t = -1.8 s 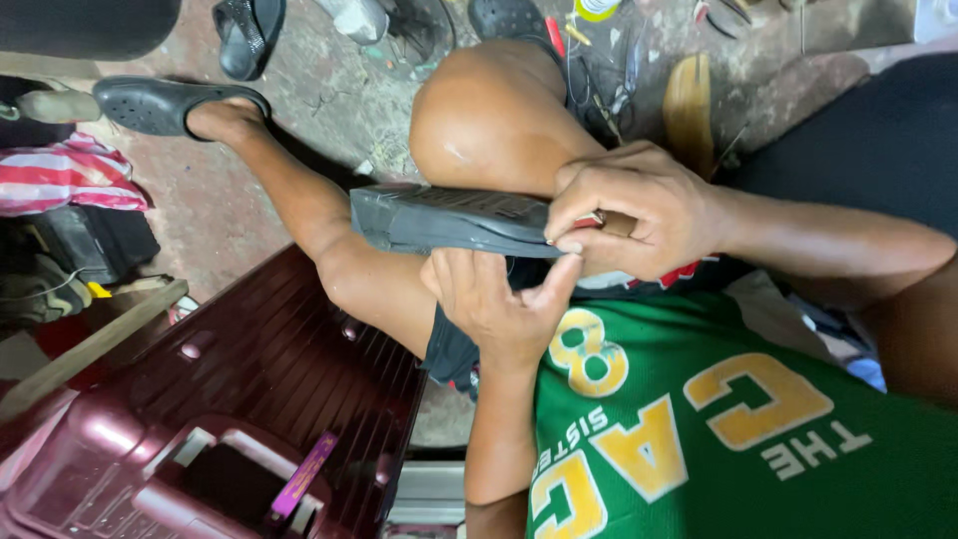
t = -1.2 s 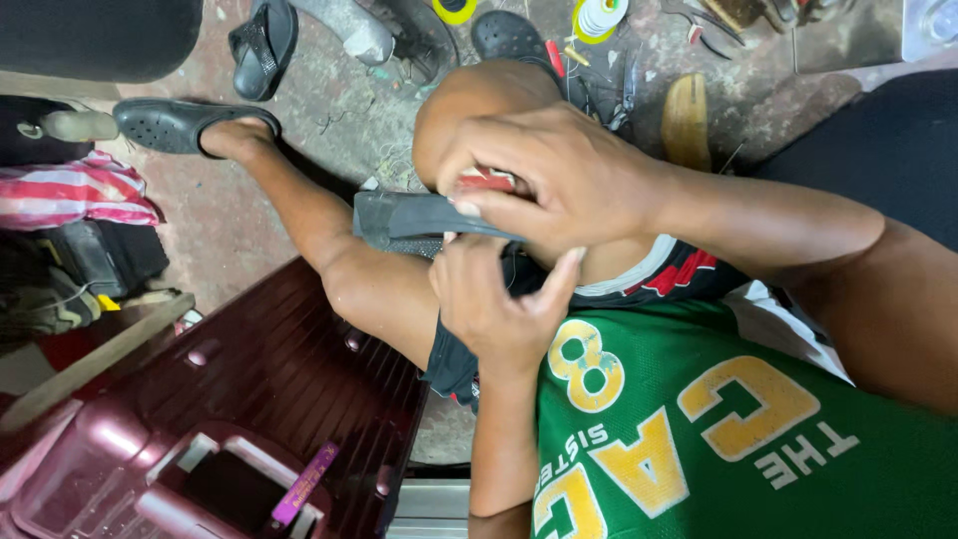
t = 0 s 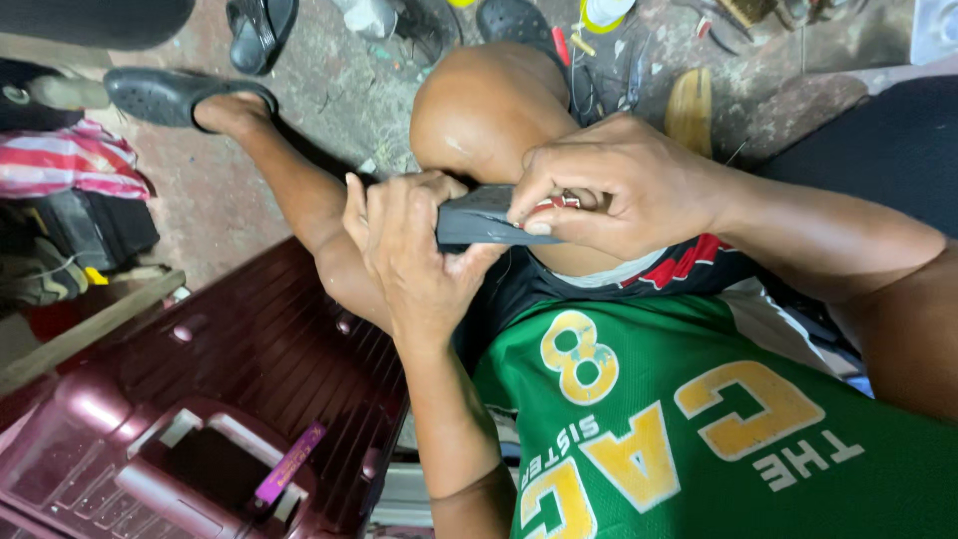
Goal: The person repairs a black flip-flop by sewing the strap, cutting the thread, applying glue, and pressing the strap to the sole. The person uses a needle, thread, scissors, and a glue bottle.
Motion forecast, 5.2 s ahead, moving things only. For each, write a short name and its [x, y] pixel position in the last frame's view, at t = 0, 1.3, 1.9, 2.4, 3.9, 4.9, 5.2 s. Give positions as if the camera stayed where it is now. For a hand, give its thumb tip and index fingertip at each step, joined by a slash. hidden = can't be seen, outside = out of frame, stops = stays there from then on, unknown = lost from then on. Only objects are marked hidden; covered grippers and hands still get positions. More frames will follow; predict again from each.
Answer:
black flip-flop: [482, 217] [481, 212] [478, 209] [466, 209] [498, 208] stops
small red glue bottle: [560, 202] hidden hidden hidden hidden hidden [609, 202]
left hand: [524, 224]/[452, 194] [506, 217]/[438, 191] [498, 211]/[435, 187] [485, 212]/[426, 186] [536, 218]/[469, 191] [544, 214]/[481, 191] [545, 219]/[478, 191]
right hand: [539, 225]/[528, 211] [572, 229]/[537, 196] [563, 225]/[526, 192] [548, 221]/[510, 193] [574, 216]/[561, 187] [577, 198]/[548, 177] [586, 227]/[566, 206]

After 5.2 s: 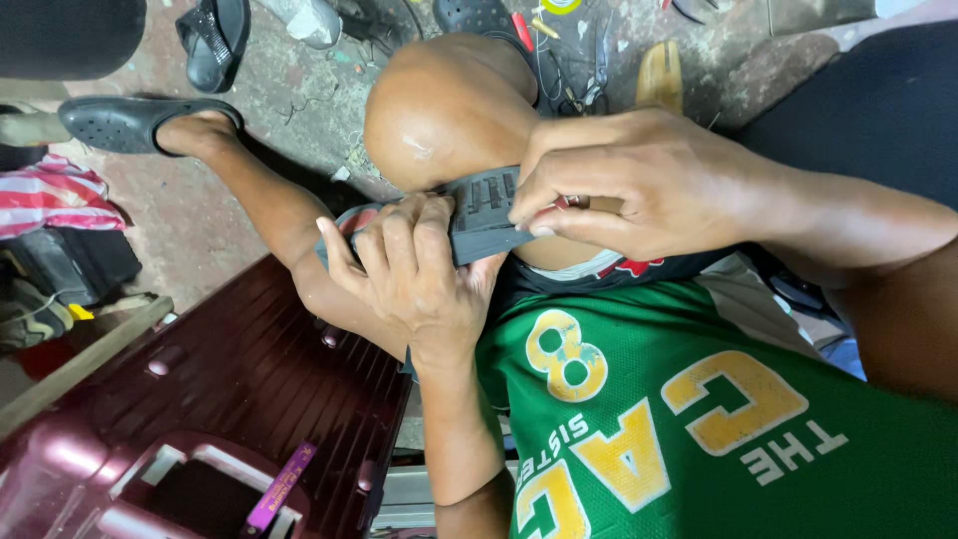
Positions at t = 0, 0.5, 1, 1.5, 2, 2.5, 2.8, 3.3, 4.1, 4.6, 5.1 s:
black flip-flop: [464, 219] [467, 232] [459, 249] [419, 261] [364, 336] [332, 380] [345, 395] [326, 442] [356, 353] [356, 340] [345, 358]
small red glue bottle: [569, 202] hidden hidden hidden [454, 310] [376, 353] [333, 377] [267, 414] [388, 327] [388, 301] [265, 365]
left hand: [508, 223]/[440, 199] [513, 231]/[447, 206] [481, 248]/[415, 231] [369, 310]/[288, 233] [293, 376]/[246, 307] [288, 401]/[253, 325] [321, 416]/[262, 338] [369, 434]/[269, 423] [419, 354]/[387, 358] [418, 337]/[399, 342] [414, 341]/[402, 338]
right hand: [548, 230]/[526, 209] [527, 242]/[504, 231] [533, 246]/[533, 237] [506, 244]/[515, 249] [442, 337]/[430, 332] [337, 380]/[346, 363] [271, 363]/[284, 337] [262, 414]/[266, 390] [387, 335]/[394, 327] [378, 321]/[384, 309] [263, 385]/[271, 369]

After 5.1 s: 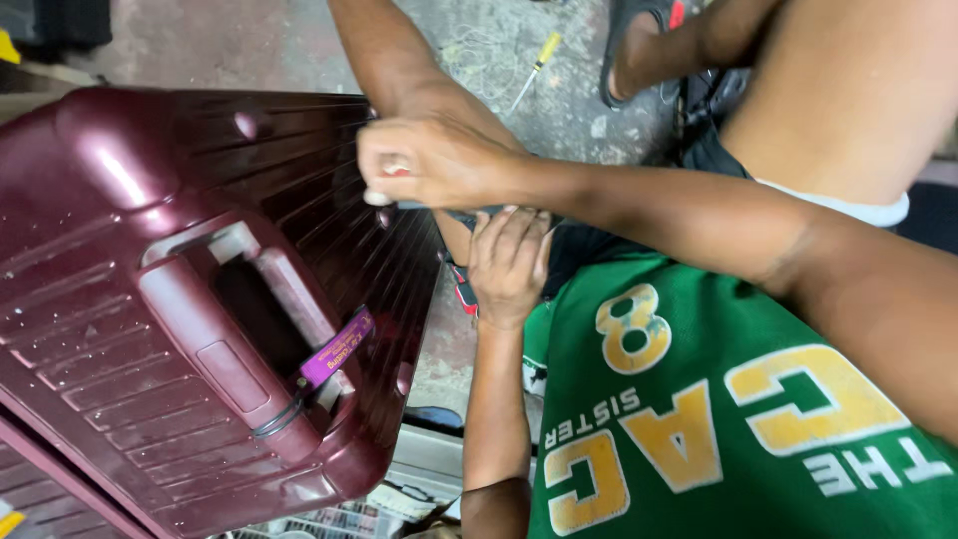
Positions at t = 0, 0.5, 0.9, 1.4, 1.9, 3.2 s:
black flip-flop: [479, 211] [505, 164] [513, 117] [525, 101] [523, 64] [530, 31]
left hand: [546, 233]/[544, 221] [517, 181]/[480, 168] [521, 156]/[472, 119] [505, 138]/[474, 105] [496, 99]/[483, 76] [510, 86]/[518, 106]
right hand: [381, 193]/[396, 180] [535, 151]/[510, 158] [557, 105]/[523, 125] [572, 87]/[530, 106] [590, 118]/[554, 50] [573, 95]/[556, 34]

